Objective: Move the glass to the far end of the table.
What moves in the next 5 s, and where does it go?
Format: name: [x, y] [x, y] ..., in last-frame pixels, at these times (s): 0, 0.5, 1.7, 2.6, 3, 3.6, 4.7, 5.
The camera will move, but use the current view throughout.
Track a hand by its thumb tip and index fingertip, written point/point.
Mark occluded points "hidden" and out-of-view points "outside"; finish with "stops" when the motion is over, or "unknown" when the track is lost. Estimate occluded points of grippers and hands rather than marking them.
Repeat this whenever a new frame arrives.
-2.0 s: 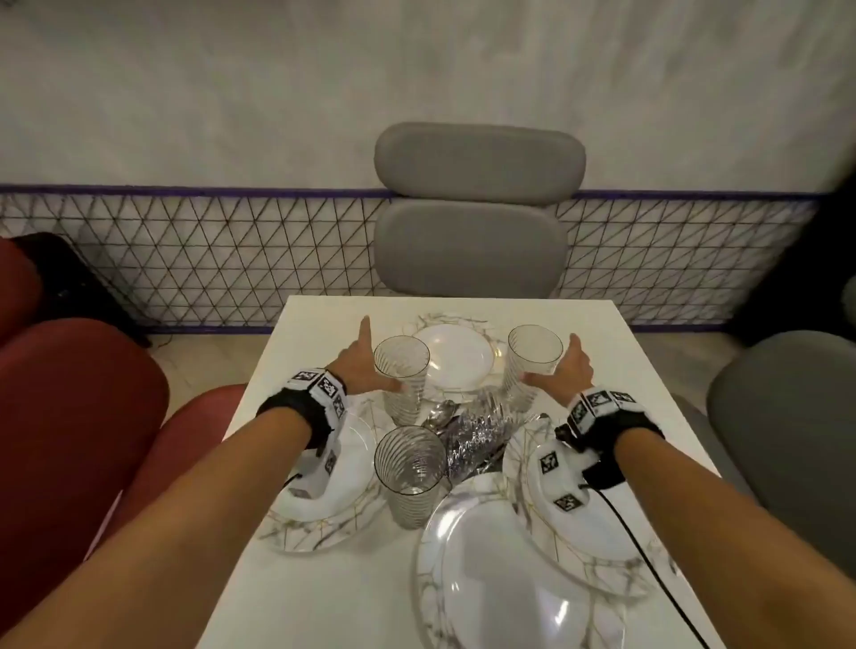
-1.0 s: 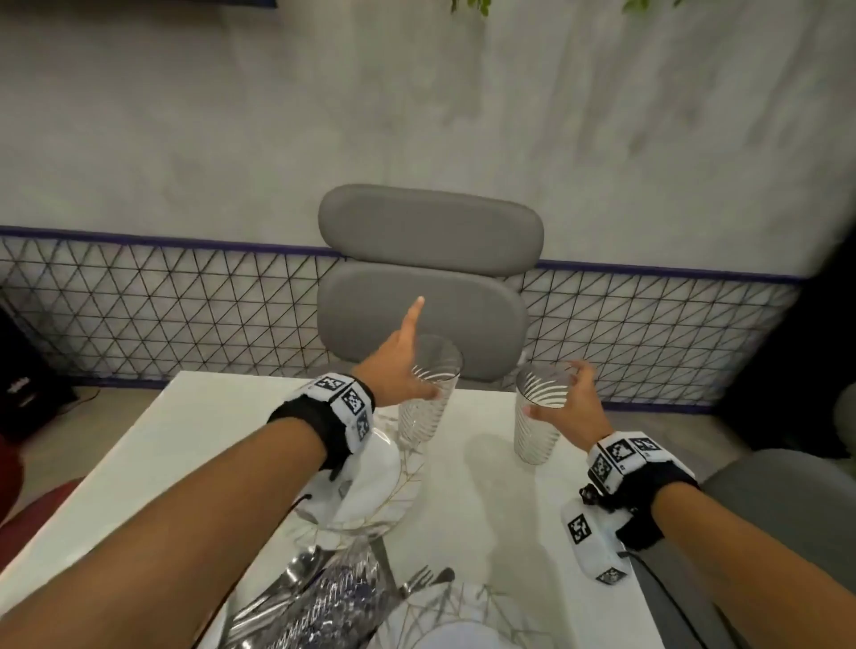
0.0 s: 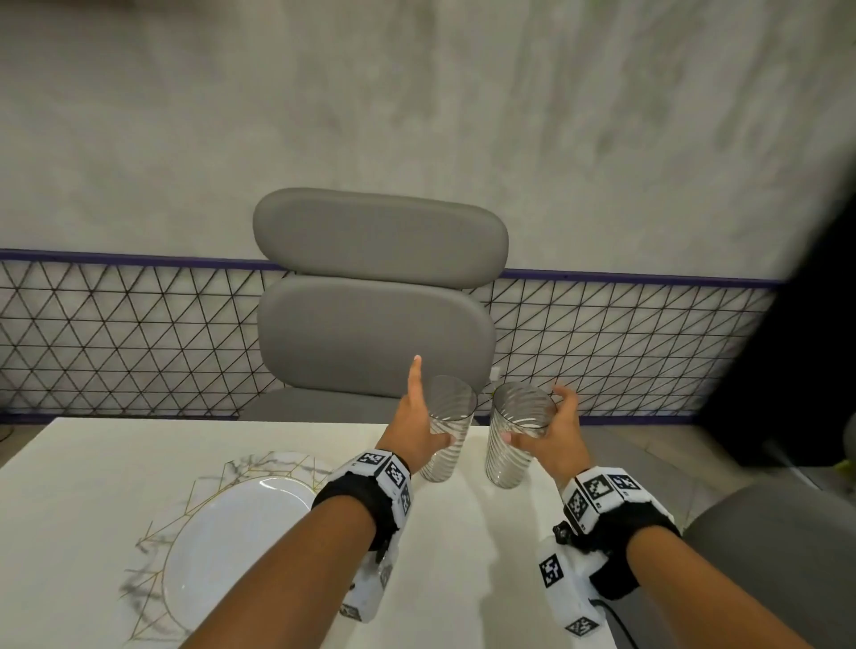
ribbed clear glass: hidden hidden outside outside [412, 519] [453, 490] stops
ribbed clear glass: hidden hidden outside [352, 621] [514, 521] [532, 496] [523, 493] [523, 493]
left hand: [454, 439]/[412, 355] [443, 439]/[390, 370] outside outside/[127, 588] [428, 577]/[398, 465] [480, 527]/[438, 470] outside outside
right hand: [498, 443]/[544, 388] [507, 455]/[558, 416] outside [311, 620]/[417, 540] [487, 537]/[546, 475] [499, 518]/[550, 475] outside outside

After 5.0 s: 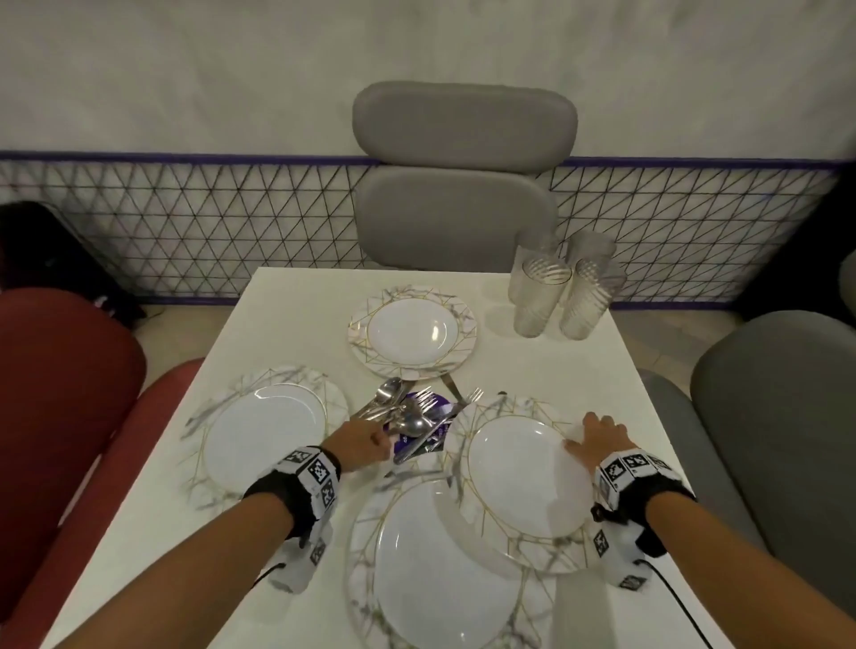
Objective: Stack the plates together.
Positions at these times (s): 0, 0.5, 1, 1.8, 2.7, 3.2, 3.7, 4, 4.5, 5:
white marbled plate with gold lines: [528, 476] [522, 473] [404, 426] [150, 444] [310, 381] [277, 384] [310, 374] hidden hidden hidden
white marbled plate with gold lines: [441, 565] [434, 577] [285, 463] hidden hidden hidden hidden hidden hidden hidden
white marbled plate with gold lines: [263, 436] [263, 436] [263, 436] [290, 435] [320, 462] [293, 463] [331, 450] hidden hidden hidden
white marbled plate with gold lines: [412, 331] [412, 331] [412, 331] [412, 331] [412, 331] [406, 323] [398, 344] [455, 379] [566, 406] [577, 395]
left hand: [386, 449]/[382, 452] [385, 485]/[377, 491] [250, 409]/[264, 407] [49, 462]/[26, 447] [243, 377]/[232, 366] [211, 387]/[194, 377] [263, 360]/[250, 345] [378, 359]/[372, 350] [502, 399]/[505, 402] [509, 400]/[515, 407]
right hand: [566, 441]/[587, 425] [581, 451]/[601, 421] [458, 414]/[481, 394] [333, 419]/[341, 416] [398, 349]/[404, 350] [448, 331]/[439, 330] [467, 358]/[457, 361] [531, 403]/[521, 396] [647, 426]/[632, 410] [651, 392]/[645, 389]

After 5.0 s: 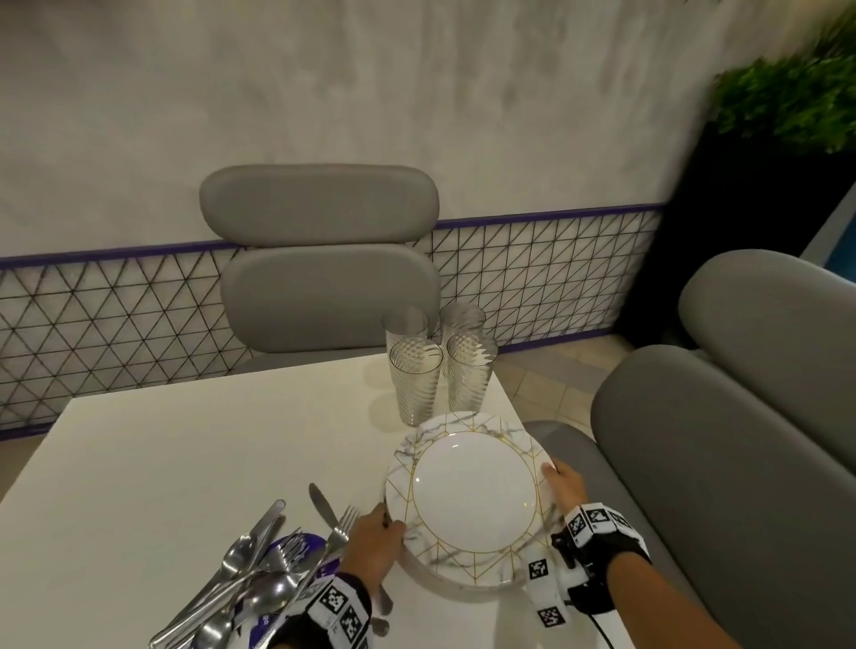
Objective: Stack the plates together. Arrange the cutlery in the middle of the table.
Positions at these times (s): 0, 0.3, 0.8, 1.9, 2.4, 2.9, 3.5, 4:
steel table knife: [334, 525] [334, 525] [334, 525] [334, 525] [338, 607] outside [191, 630] hidden
steel table knife: hidden hidden hidden [348, 603] [329, 596] [322, 603] [311, 613] [295, 647]
left hand: [396, 524]/[402, 532] [398, 517]/[403, 525] [405, 521]/[412, 528] outside/[320, 648] outside/[263, 644] [224, 646]/outside [184, 641]/[182, 641] [140, 644]/[158, 646]
right hand: [547, 470]/[542, 465] [548, 469]/[547, 472] [552, 474]/[550, 478] [355, 626]/[363, 577] [361, 647]/outside outside outside outside

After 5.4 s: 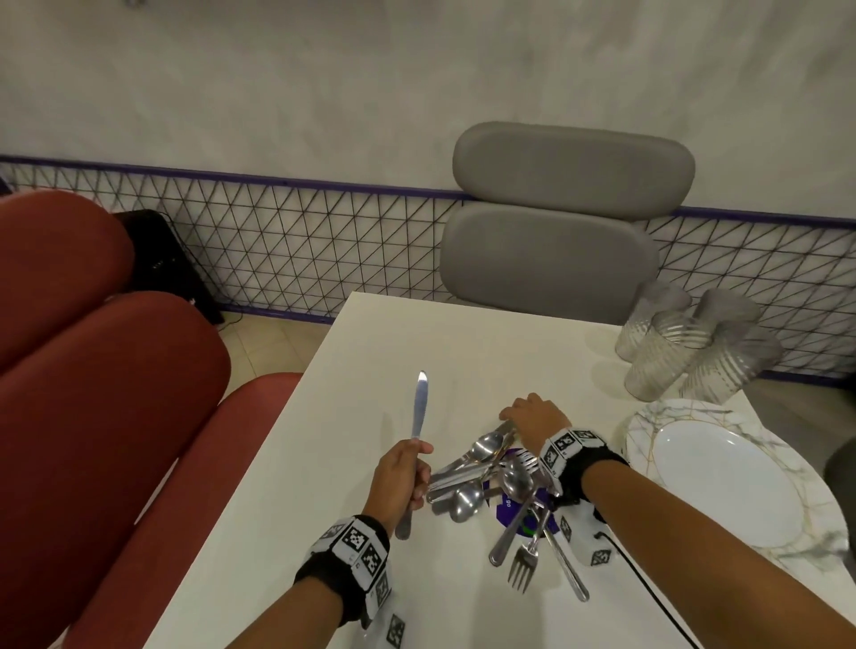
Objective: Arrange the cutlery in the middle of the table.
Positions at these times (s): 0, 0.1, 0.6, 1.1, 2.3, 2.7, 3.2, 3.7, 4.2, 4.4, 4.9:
steel table knife: [413, 448] [413, 447] [400, 455] [417, 455] [409, 452] [375, 457] [387, 465] [388, 467] [388, 466] [394, 465] [427, 470]
steel table knife: hidden hidden hidden [512, 412] [411, 459] [377, 462] [388, 470] [388, 471] [389, 469] [393, 469] [427, 477]
steel table knife: hidden hidden hidden hidden hidden [551, 517] [551, 517] [488, 505] [422, 493] [437, 431] [529, 423]
steel fork: [532, 546] [532, 546] [532, 546] [532, 546] [532, 546] [532, 546] [565, 531] [610, 597] stops
left hand: [416, 445]/[432, 454] [415, 445]/[431, 454] [402, 452]/[418, 461] [419, 455]/[434, 463] [416, 459]/[427, 458] [382, 465]/[393, 461] [392, 471]/[404, 467] [400, 469]/[408, 473] [399, 468]/[409, 473] [404, 467]/[414, 470] [429, 471]/[442, 473]
right hand: [520, 424]/[502, 412] [508, 434]/[490, 413] [519, 442]/[517, 444] [554, 432]/[550, 431] [471, 528]/[439, 501] [470, 537]/[476, 497] [475, 574]/[469, 531] [443, 498]/[448, 480] [435, 486]/[433, 477] [437, 436]/[438, 429] [565, 422]/[586, 425]

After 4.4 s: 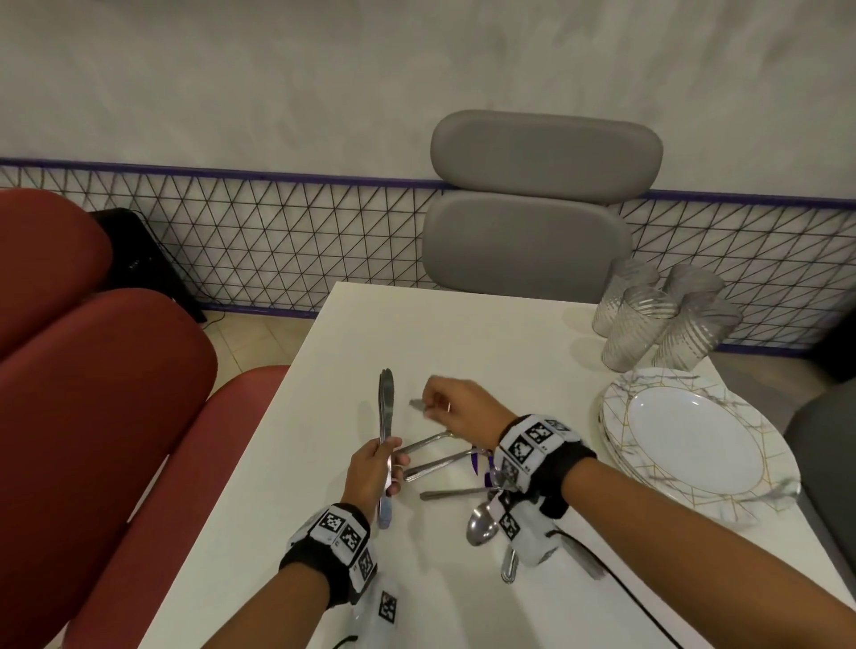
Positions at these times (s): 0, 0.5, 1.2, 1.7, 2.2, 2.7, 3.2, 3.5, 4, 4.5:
steel table knife: [385, 442] [418, 448] [457, 437] [442, 417] [442, 409] [461, 415] [557, 424] [609, 458] [600, 460] [591, 452]
steel table knife: [385, 442] [417, 445] hidden hidden hidden hidden hidden hidden hidden hidden
steel table knife: [425, 405] [511, 392] [440, 414] hidden hidden hidden hidden hidden hidden hidden
steel fork: [583, 524] [583, 524] [583, 524] [583, 524] [583, 524] [583, 524] [583, 524] [583, 524] [530, 530] hidden
left hand: [395, 442]/[405, 445] [419, 444]/[432, 444] [452, 421]/[478, 435] [446, 405]/[452, 416] [451, 415]/[453, 410] [472, 424]/[484, 423] [567, 439]/[575, 451] [574, 461]/[577, 478] [521, 496]/[514, 500] [564, 465]/[563, 455]
right hand: [426, 409]/[426, 403] [544, 387]/[562, 387] [464, 502]/[457, 496] [456, 488]/[466, 473] [478, 467]/[478, 448] [488, 455]/[482, 445] [569, 466]/[562, 478] [608, 496]/[616, 514] [603, 488]/[607, 497] [598, 483]/[595, 483]

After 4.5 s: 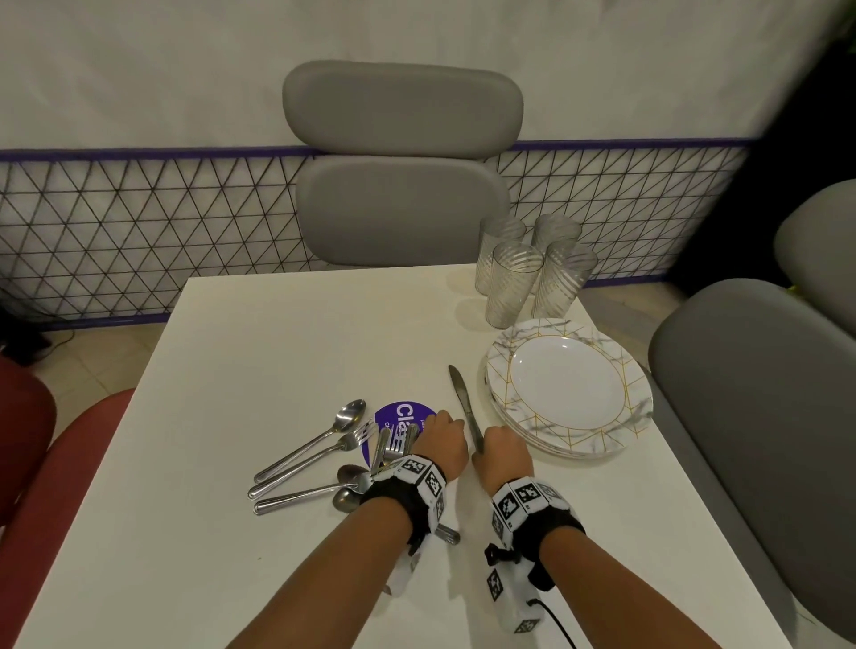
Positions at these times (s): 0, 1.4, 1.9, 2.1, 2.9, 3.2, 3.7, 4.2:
steel table knife: [471, 422] [441, 399] stops
steel spoon: [314, 440] [314, 440] [314, 440] [316, 436] [242, 425] [302, 416] [285, 451] [252, 474]
steel spoon: [316, 491] [341, 488] [354, 412] [320, 416] [316, 401] [311, 404] [288, 448] [257, 470]
left hand: [455, 435]/[456, 423] [305, 498]/[320, 494] [289, 505]/[308, 496] [297, 455]/[296, 432] [233, 439]/[250, 428] [290, 426]/[309, 419] [281, 464]/[301, 469] [249, 479]/[271, 487]
right hand: [487, 446]/[487, 445] [342, 460]/[338, 464] [363, 356]/[355, 357] [339, 351]/[331, 347] [361, 357]/[349, 360] [333, 352]/[327, 351] [342, 426]/[331, 416] [326, 482]/[324, 486]

